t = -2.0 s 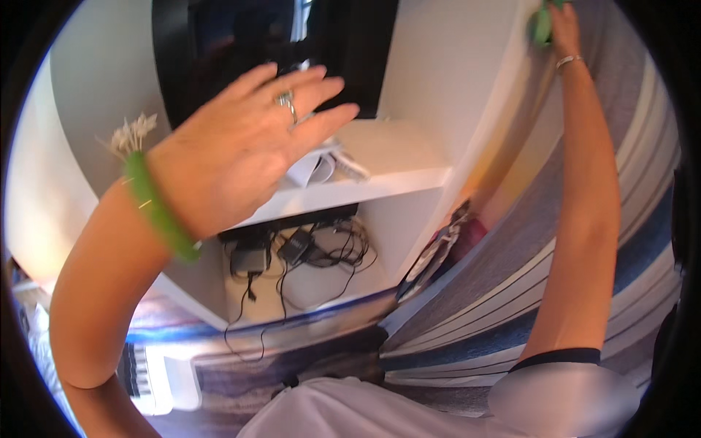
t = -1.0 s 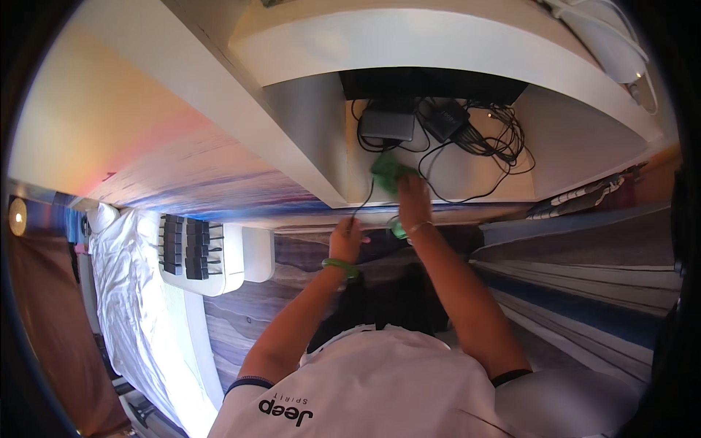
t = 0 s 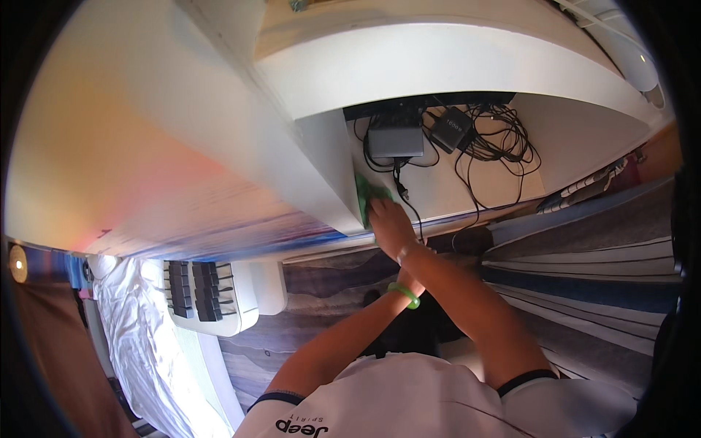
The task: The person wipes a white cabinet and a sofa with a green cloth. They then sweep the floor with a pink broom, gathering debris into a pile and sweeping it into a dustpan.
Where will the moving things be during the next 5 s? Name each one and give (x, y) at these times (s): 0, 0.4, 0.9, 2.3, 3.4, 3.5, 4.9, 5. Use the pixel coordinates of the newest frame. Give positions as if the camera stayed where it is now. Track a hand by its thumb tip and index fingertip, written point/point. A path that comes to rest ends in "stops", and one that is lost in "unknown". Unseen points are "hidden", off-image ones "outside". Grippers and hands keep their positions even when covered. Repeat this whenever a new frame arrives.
green cloth: (369, 197) (370, 199) hidden hidden hidden (49, 232) (182, 250) (166, 244)
left hand: (436, 266)/(436, 252) (345, 313)/(343, 307) (303, 309)/(302, 299) outside (204, 366)/(208, 360) (208, 368)/(211, 363) (188, 387)/(187, 381) (162, 407)/(160, 402)

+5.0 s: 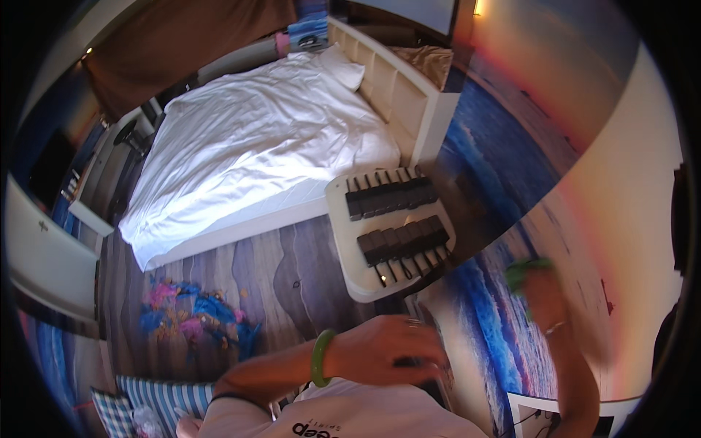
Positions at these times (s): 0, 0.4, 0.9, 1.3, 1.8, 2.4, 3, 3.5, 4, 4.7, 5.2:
green cloth: (526, 274) (532, 280) (541, 289) (522, 209) (539, 342) (564, 294) outside outside outside outside outside
left hand: (431, 373)/(436, 364) outside (410, 388)/(421, 382) (361, 363)/(365, 366) (377, 351)/(377, 354) (390, 360)/(393, 364) outside outside outside outside outside

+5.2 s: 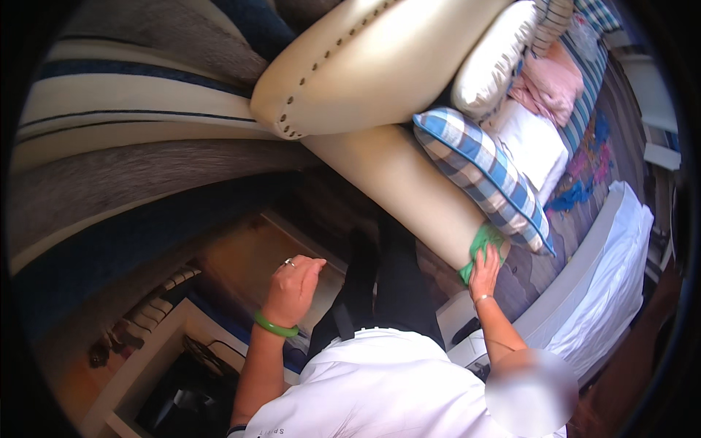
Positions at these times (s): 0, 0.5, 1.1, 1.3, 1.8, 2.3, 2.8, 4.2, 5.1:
green cloth: (483, 243) (389, 157) (422, 175) (268, 72) outside outside outside outside (446, 25)
left hand: (319, 269)/(323, 267) (341, 287)/(343, 285) (348, 242)/(347, 240) (339, 220)/(338, 218) (320, 135)/(322, 117) (346, 71)/(317, 23) (338, 58)/(318, 25) (329, 45)/(317, 21) (338, 37)/(322, 22)
right hand: (471, 262)/(472, 247) (401, 155)/(400, 145) (441, 203)/(440, 178) (325, 103)/(300, 86) outside outside outside outside (442, 33)/(453, 31)

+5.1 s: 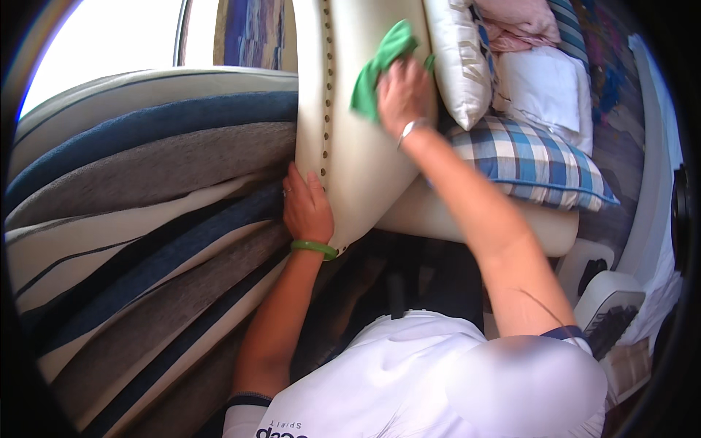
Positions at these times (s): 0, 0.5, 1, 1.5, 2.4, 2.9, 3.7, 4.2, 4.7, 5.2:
green cloth: (381, 68) (453, 215) (460, 211) (473, 215) (563, 204) (554, 188) (561, 218) (555, 177) (545, 175) (549, 182)
left hand: (314, 175)/(294, 163) (312, 172)/(292, 162) (302, 170)/(289, 162) (299, 166)/(286, 160) (389, 183)/(387, 156) (561, 239)/(574, 220) (560, 236)/(568, 222) (560, 240)/(563, 224) (558, 243)/(555, 227) (554, 246)/(552, 231)
right hand: (384, 80)/(391, 66) (461, 208)/(459, 198) (478, 209)/(478, 206) (475, 226)/(474, 216) (566, 212)/(569, 206) (559, 187)/(562, 178) (558, 228)/(558, 222) (558, 185)/(557, 184) (554, 169)/(551, 167) (556, 173)/(555, 168)

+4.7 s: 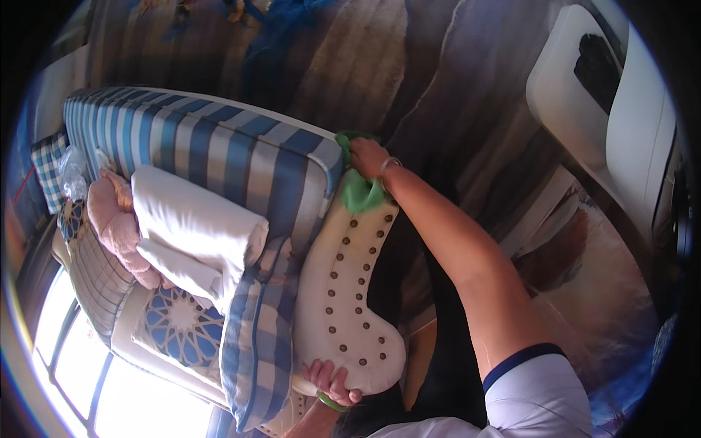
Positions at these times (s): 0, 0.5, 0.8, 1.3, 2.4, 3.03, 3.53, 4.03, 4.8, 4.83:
green cloth: (358, 184) (363, 194) (318, 126) (407, 181) (661, 317) hidden hidden hidden hidden hidden
left hand: (355, 392)/(342, 372) (357, 393)/(346, 375) (357, 389)/(345, 370) (362, 386)/(350, 363) (359, 353)/(348, 332) (250, 172)/(263, 175) (171, 83)/(194, 93) (176, 95)/(185, 103) unknown
right hand: (354, 157)/(353, 153) (355, 165)/(351, 157) (319, 135)/(315, 129) (403, 168)/(403, 164) unknown

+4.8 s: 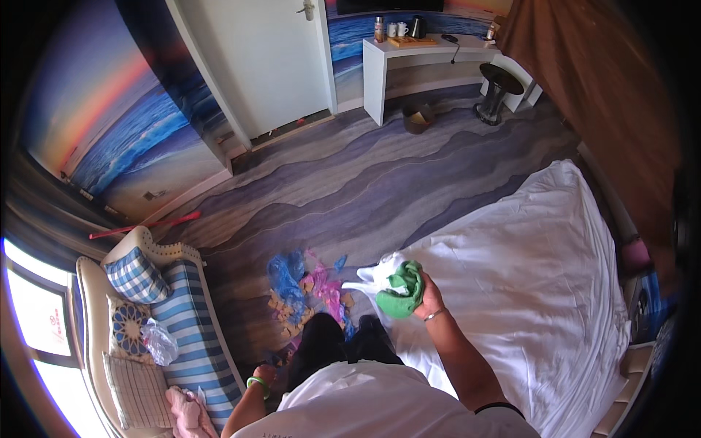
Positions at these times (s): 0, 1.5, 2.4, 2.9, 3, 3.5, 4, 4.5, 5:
green cloth: (400, 290) (395, 35) (399, 77) (401, 90) (393, 80) hidden hidden hidden hidden
left hand: (277, 373)/(277, 374) (306, 184)/(306, 189) (349, 129)/(351, 135) (332, 156)/(334, 163) (327, 167)/(329, 174) (203, 35)/(208, 36) (172, 31)/(176, 28) (194, 170)/(196, 173) (234, 169)/(236, 172)
right hand: (421, 273)/(408, 272) (395, 36)/(399, 33) (401, 76)/(401, 75) (409, 88)/(414, 88) (390, 92)/(393, 92) (275, 113)/(278, 112) (207, 169)/(208, 170) (170, 199)/(169, 204) (128, 226)/(127, 229)

